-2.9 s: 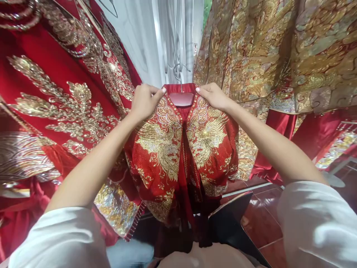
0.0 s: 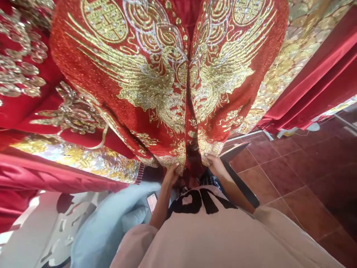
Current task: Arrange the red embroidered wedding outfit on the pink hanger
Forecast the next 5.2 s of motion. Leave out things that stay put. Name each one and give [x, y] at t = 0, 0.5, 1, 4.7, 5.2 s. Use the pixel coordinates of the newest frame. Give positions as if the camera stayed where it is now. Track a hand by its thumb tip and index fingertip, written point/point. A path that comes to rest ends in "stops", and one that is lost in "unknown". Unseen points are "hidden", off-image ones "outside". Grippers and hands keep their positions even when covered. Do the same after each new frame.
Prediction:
red jacket with gold phoenix embroidery: [181, 86] [182, 90] [183, 90] [177, 93] [179, 94]
left hand: [179, 163]/[179, 161] [194, 160]/[193, 158] [196, 156]/[194, 152] [188, 151]/[186, 150] unknown
right hand: [205, 155]/[206, 152] [198, 160]/[200, 160] [199, 158]/[202, 154] [186, 46]/[194, 47] unknown

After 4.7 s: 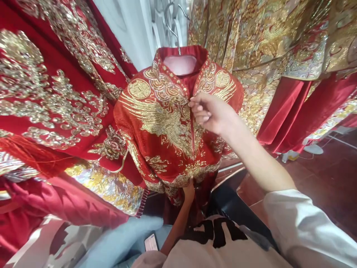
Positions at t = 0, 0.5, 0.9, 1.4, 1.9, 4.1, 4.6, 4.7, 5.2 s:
red jacket with gold phoenix embroidery: [181, 127] [183, 128] [186, 130] [187, 132] [187, 129] [243, 145] [250, 194] [252, 203] [244, 199]
red pleated skirt with gold panels: [192, 205] [192, 205] [192, 205] [192, 205] [192, 205] hidden [186, 132] [185, 130] [185, 137]

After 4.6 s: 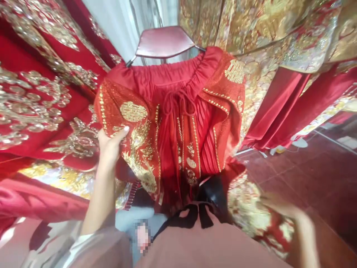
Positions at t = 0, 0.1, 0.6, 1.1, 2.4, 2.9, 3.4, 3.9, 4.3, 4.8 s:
red jacket with gold phoenix embroidery: [236, 193] [236, 201] [229, 198] stops
red pleated skirt with gold panels: [173, 127] [171, 126] [171, 132] [172, 142] [169, 146] [172, 153] [174, 152] [170, 151] [169, 148] [167, 149]
left hand: [128, 127]/[118, 119] [127, 128]/[107, 117] [164, 115]/[160, 116] [164, 123]/[160, 125] [179, 139]/[176, 134] [176, 143]/[171, 139] [171, 138]/[174, 138] [161, 135]/[170, 136] [120, 118]/[133, 111] [135, 139]/[150, 132]

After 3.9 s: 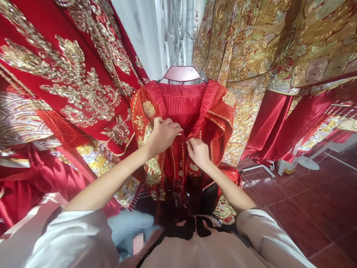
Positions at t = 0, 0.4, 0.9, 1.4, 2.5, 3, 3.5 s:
red pleated skirt with gold panels: [181, 145] [181, 142] [180, 142] [179, 137] [182, 138] [185, 138] [185, 153]
left hand: [176, 131]/[182, 134] [153, 114]/[161, 112] [161, 129]/[171, 127] [161, 133]/[171, 132] unknown
right hand: [189, 142]/[186, 145] [188, 158]/[186, 164] [180, 148]/[179, 151] [177, 145]/[179, 152] [221, 93]/[218, 98] [232, 93]/[232, 87] [226, 117]/[224, 113]

